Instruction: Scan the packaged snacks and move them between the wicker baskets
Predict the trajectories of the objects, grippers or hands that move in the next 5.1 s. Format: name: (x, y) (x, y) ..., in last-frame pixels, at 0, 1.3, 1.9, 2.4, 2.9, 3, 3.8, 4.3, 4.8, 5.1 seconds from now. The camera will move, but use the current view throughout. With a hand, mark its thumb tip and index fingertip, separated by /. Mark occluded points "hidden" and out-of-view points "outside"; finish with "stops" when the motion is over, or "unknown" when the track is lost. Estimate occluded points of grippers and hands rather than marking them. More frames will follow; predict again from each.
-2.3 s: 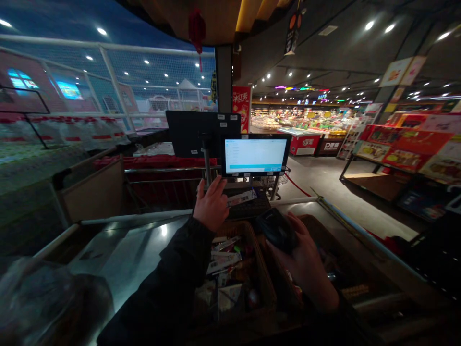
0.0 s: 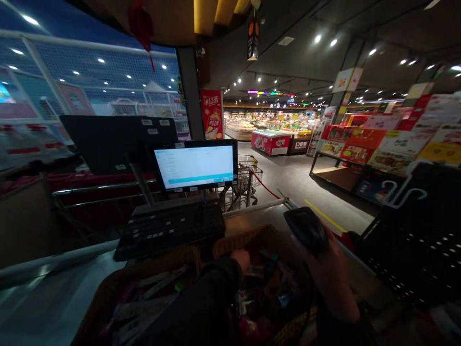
black handheld barcode scanner: (307, 229) (202, 290) (183, 301) (174, 298) (164, 290) (167, 291) (257, 262) (295, 252) (293, 236) (290, 232)
flat snack packet with blue label: (254, 272) (177, 227) (164, 230) (154, 246) (159, 280) (165, 284) hidden hidden hidden hidden
left hand: (253, 270)/(252, 261) (164, 237)/(159, 221) (150, 242)/(145, 225) (140, 257)/(136, 241) (148, 293)/(145, 283) (156, 296)/(154, 285) (208, 304)/(208, 288) (261, 308)/(262, 289) (256, 310)/(258, 291) (247, 287)/(248, 283)
right hand: (296, 237)/(301, 225) (197, 312)/(193, 277) (175, 324)/(170, 289) (165, 319)/(169, 284) (152, 314)/(161, 281) (155, 312)/(162, 280) (244, 277)/(251, 259) (282, 263)/(288, 246) (283, 245)/(287, 233) (281, 242)/(284, 230)

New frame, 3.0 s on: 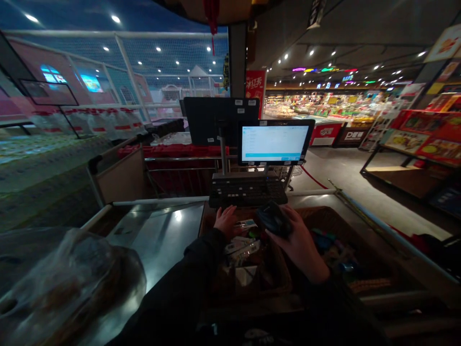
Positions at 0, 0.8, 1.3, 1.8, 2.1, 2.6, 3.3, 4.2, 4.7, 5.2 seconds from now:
black handheld barcode scanner: (275, 219) (351, 215) (385, 217) (378, 207) (374, 204) (371, 205) (361, 203) (313, 223) (300, 233) (291, 242)
red and blue snack packet: hidden hidden hidden hidden hidden hidden (299, 180) (271, 172) (256, 184) (249, 216)
left hand: (241, 231)/(237, 224) (285, 243)/(282, 234) (318, 264)/(317, 252) (311, 265)/(311, 254) (302, 248)/(301, 246) (305, 256)/(304, 251) (284, 185)/(289, 180) (252, 182)/(257, 178) (244, 191)/(244, 189) (238, 220)/(241, 218)
right hand: (269, 229)/(269, 213) (338, 223)/(341, 214) (371, 222)/(375, 212) (366, 212)/(368, 205) (365, 210)/(365, 202) (361, 210)/(363, 201) (350, 210)/(350, 198) (306, 235)/(306, 212) (292, 246)/(292, 222) (284, 254)/(286, 233)

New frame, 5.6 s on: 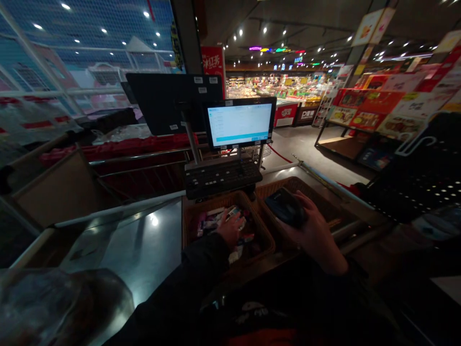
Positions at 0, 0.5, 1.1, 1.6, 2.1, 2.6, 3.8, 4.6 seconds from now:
black handheld barcode scanner: (286, 207) (339, 190) (355, 181) (353, 179) (304, 181) (277, 190) (272, 202) (318, 185)
blue snack pack with clear tip: hidden hidden (298, 207) (302, 204) (267, 162) (241, 158) (231, 199) (225, 207)
left hand: (236, 248)/(238, 239) (276, 227)/(278, 220) (306, 226)/(303, 217) (300, 205)/(298, 200) (259, 168)/(260, 160) (229, 164)/(230, 156) (225, 203)/(223, 199) (274, 206)/(270, 194)
right hand: (279, 219)/(281, 203) (327, 199)/(331, 189) (346, 187)/(349, 179) (344, 185)/(347, 177) (300, 190)/(298, 175) (275, 203)/(272, 181) (269, 213)/(267, 195) (310, 193)/(312, 183)

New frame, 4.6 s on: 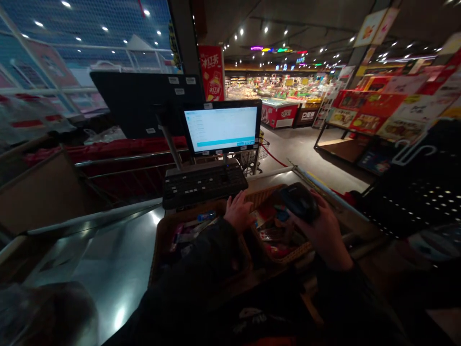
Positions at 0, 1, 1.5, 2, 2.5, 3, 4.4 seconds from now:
black handheld barcode scanner: (299, 202) (331, 192) (316, 190) (275, 195) (254, 208) (246, 213) (278, 209)
long dark and white snack packet: hidden hidden hidden (226, 167) (215, 174) (209, 181) hidden
left hand: (255, 220)/(253, 206) (297, 227)/(297, 226) (268, 171)/(269, 176) (213, 168)/(216, 173) (199, 174)/(203, 178) (193, 183)/(196, 187) (229, 236)/(231, 228)
right hand: (290, 211)/(293, 199) (321, 199)/(326, 190) (306, 198)/(310, 186) (268, 205)/(266, 188) (249, 220)/(246, 201) (243, 226)/(241, 207) (272, 222)/(274, 207)

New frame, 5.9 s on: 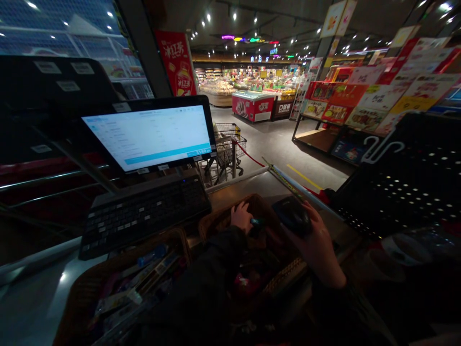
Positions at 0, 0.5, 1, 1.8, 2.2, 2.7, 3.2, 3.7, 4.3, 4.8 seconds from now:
black handheld barcode scanner: (292, 216) (288, 221) (224, 246) (267, 253) (287, 251) (263, 239) (274, 236) (245, 246) (170, 315) (153, 333)
light blue snack pack: (256, 222) (236, 201) (163, 175) (224, 264) (224, 263) (226, 264) (230, 254) (199, 212) (127, 227) (114, 239)
left hand: (251, 226)/(253, 221) (232, 208)/(229, 207) (135, 175)/(149, 169) (217, 264)/(224, 259) (222, 255)/(225, 251) (224, 241)/(226, 240) (232, 246)/(232, 243) (188, 217)/(192, 212) (113, 236)/(111, 232) (101, 249)/(99, 243)
right hand: (282, 225)/(287, 212) (278, 234)/(282, 215) (222, 261)/(215, 233) (258, 267)/(262, 242) (277, 266)/(282, 241) (259, 253)/(258, 229) (269, 251)/(269, 228) (240, 261)/(236, 233) (170, 334)/(149, 306) outside/(132, 322)

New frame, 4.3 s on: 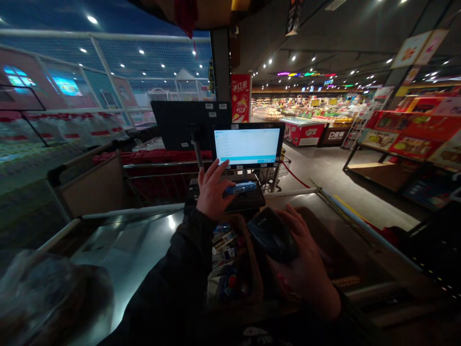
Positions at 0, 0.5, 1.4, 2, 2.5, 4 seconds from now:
black handheld barcode scanner: (273, 235) (265, 239) (257, 239) (333, 236) (363, 230) (291, 224)
light blue snack pack: (241, 188) (233, 193) (215, 240) hidden hidden hidden
left hand: (234, 191)/(233, 189) (227, 196)/(226, 193) (208, 261)/(206, 256) (272, 255)/(273, 241) (295, 259)/(294, 243) (249, 195)/(243, 180)
right hand: (269, 248)/(266, 223) (262, 254)/(260, 226) (253, 253)/(252, 230) (321, 244)/(330, 227) (349, 236)/(356, 227) (284, 237)/(284, 211)

